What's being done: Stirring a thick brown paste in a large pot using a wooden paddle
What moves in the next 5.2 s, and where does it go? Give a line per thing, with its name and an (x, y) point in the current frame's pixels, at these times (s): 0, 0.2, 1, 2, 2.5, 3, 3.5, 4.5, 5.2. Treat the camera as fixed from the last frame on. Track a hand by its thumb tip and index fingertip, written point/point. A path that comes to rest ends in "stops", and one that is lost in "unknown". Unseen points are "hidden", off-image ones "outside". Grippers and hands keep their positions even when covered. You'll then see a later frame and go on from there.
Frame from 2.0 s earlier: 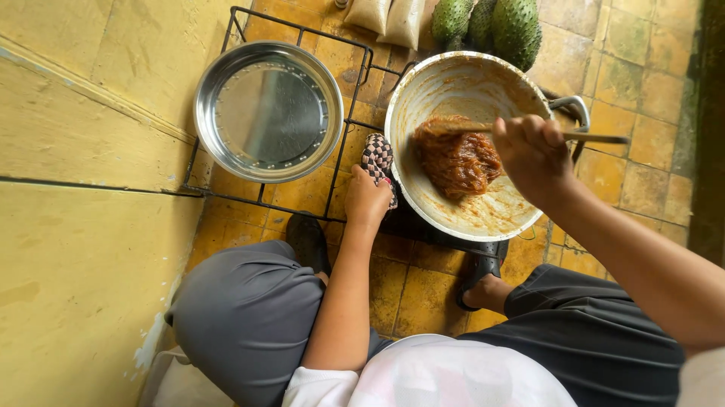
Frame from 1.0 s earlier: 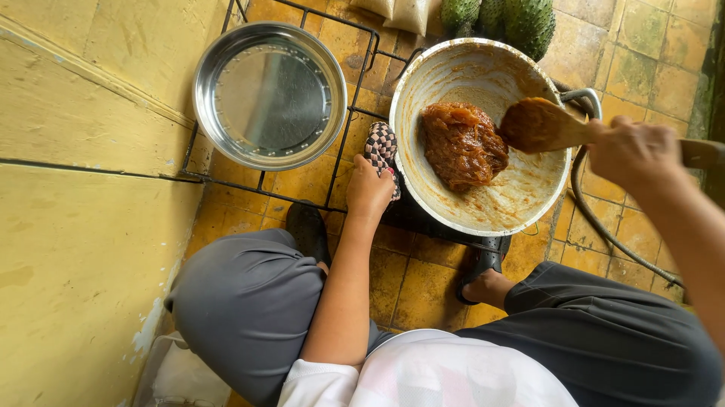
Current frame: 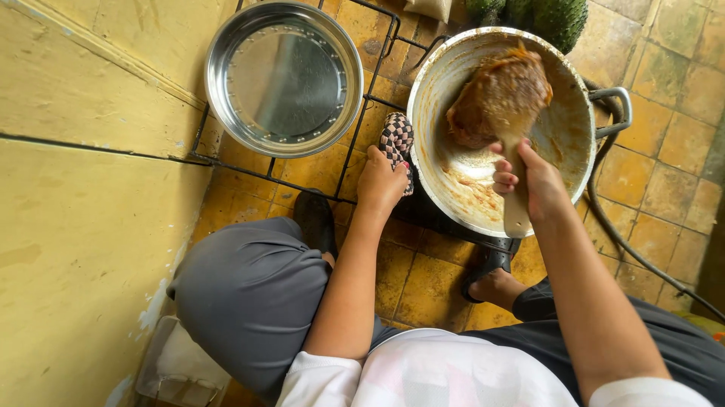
wooden paddle: (513, 141) (542, 183) (556, 172) (512, 148) (544, 147) (556, 175) (608, 173) (598, 142) (566, 160)
right hand: (519, 139)/(493, 147) (549, 185)/(525, 187) (591, 227)/(566, 188) (527, 165)/(521, 174) (559, 156)/(564, 182) (566, 184)/(569, 194) (627, 172)/(635, 207) (596, 143)/(614, 141) (551, 172)/(554, 185)

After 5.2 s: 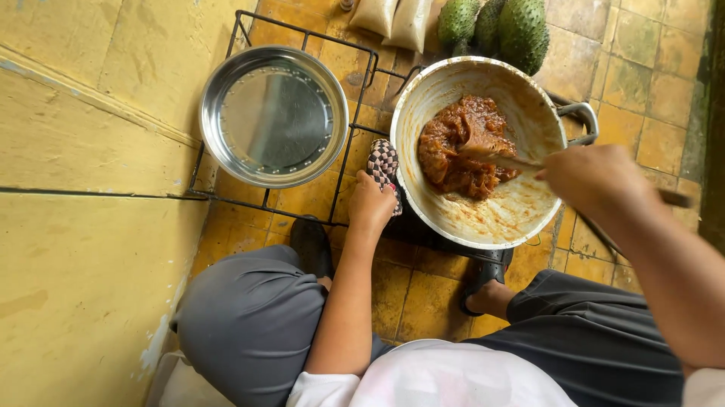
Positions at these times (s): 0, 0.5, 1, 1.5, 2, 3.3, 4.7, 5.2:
wooden paddle: (544, 170) (537, 168) (554, 154) (545, 165) (609, 150) (516, 182) (538, 227) (638, 199)
left hand: (386, 187)/(371, 179) (386, 189)/(371, 179) (385, 187)/(368, 177) (384, 184)/(367, 174) (381, 184)/(363, 175) (383, 186)/(367, 177) (386, 184)/(364, 172) (382, 180)/(357, 170)
right hand: (532, 182)/(536, 193) (546, 179)/(546, 187) (559, 156)/(568, 169) (561, 177)/(568, 185) (615, 157)/(615, 151) (523, 177)/(506, 179) (533, 226)/(522, 246) (630, 204)/(644, 224)

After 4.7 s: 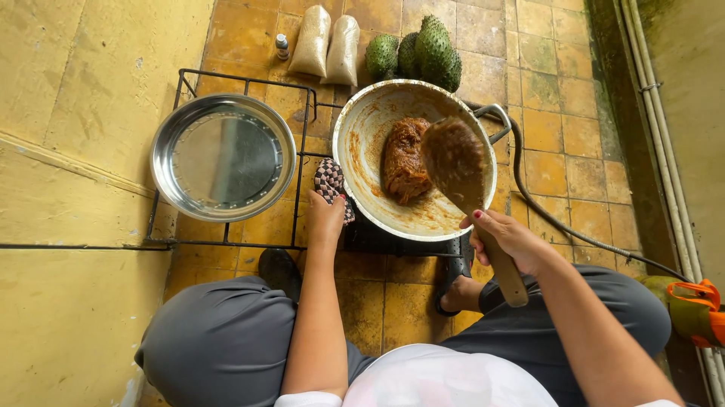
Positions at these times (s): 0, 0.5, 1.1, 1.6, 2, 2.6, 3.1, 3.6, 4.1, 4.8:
wooden paddle: (476, 209) (549, 170) (422, 195) (437, 178) (470, 223) (458, 193) (433, 180) (445, 169) (524, 180) (448, 109)
left hand: (339, 199)/(318, 193) (335, 197)/(312, 192) (341, 202)/(324, 198) (338, 199)/(322, 195) (340, 197)/(326, 194) (338, 198)/(320, 195) (334, 200)/(321, 198) (337, 203)/(321, 204) (336, 201)/(318, 201) (335, 207)/(320, 207)
right hand: (470, 208)/(468, 229) (544, 174)/(559, 189) (416, 200)/(422, 206) (443, 176)/(424, 183) (476, 214)/(456, 232) (481, 217)/(483, 208) (434, 182)/(445, 193) (449, 171)/(457, 183) (530, 174)/(543, 196) (451, 124)/(448, 115)

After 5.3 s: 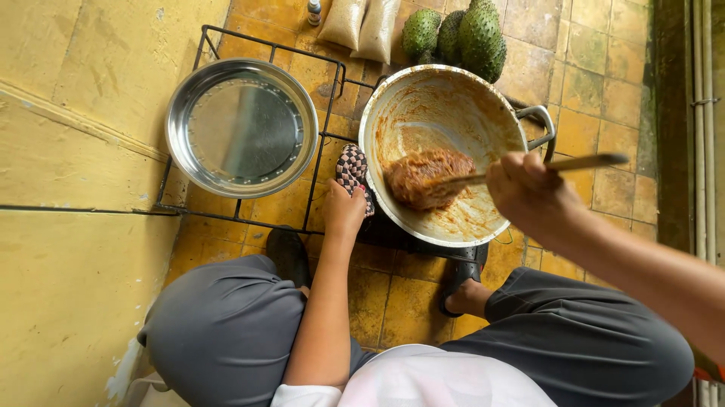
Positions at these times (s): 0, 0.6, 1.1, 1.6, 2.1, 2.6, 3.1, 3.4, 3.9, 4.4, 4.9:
wooden paddle: (498, 175) (530, 160) (499, 173) (482, 189) (521, 182) (544, 185) (555, 187) (515, 154) (488, 195) (569, 146) (511, 201)
left hand: (359, 187)/(342, 184) (360, 185)/(346, 185) (359, 185)/(345, 184) (359, 184)/(339, 180) (350, 188)/(326, 182) (357, 185)/(332, 182) (356, 191)/(333, 186) (355, 194)/(338, 190) (353, 192)/(337, 190) (351, 187)/(334, 182) (351, 187)/(327, 179)
right hand: (516, 187)/(509, 187) (535, 173)/(531, 173) (507, 187)/(501, 182) (491, 200)/(488, 192) (521, 198)/(521, 200) (550, 190)/(547, 196) (552, 191)/(553, 196) (505, 159)/(511, 150) (501, 202)/(492, 180) (582, 150)/(576, 155) (520, 208)/(515, 203)

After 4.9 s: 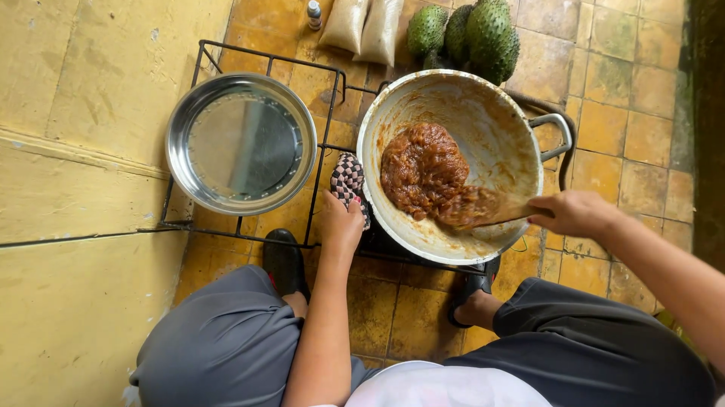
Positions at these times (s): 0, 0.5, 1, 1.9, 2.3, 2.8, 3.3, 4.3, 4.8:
wooden paddle: (521, 210) (437, 186) (509, 223) (546, 214) (495, 235) (442, 154) (428, 155) (511, 232) (577, 199)
left hand: (352, 198)/(328, 190) (359, 197)/(337, 188) (354, 193)/(336, 182) (355, 192)/(333, 183) (355, 193)/(330, 183) (359, 193)/(341, 185) (360, 193)/(342, 183) (357, 195)/(341, 187) (356, 196)/(341, 191)
right hand: (530, 219)/(526, 212) (438, 186)/(434, 202) (515, 219)/(493, 227) (604, 251)/(577, 247) (510, 255)/(516, 241) (428, 167)/(443, 181) (417, 169)/(429, 177) (524, 242)/(510, 242) (560, 213)/(584, 206)

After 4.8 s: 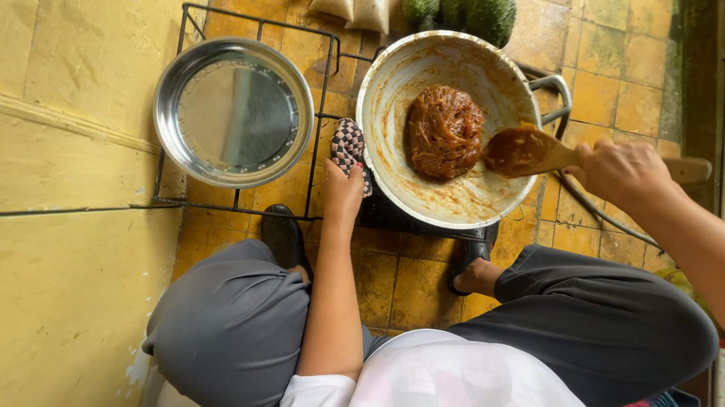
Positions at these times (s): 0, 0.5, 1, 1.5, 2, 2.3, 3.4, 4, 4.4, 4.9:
wooden paddle: (578, 159) (453, 177) (495, 165) (551, 177) (561, 191) (515, 200) (500, 188) (506, 134) (537, 182) (539, 163)
right hand: (561, 175)/(585, 166) (449, 178)/(457, 189) (502, 161)/(478, 171) (555, 181)/(525, 203) (558, 198)/(575, 197) (519, 206)/(523, 202) (508, 183)/(485, 204) (513, 163)/(513, 160) (541, 195)/(546, 190) (546, 177)/(549, 169)

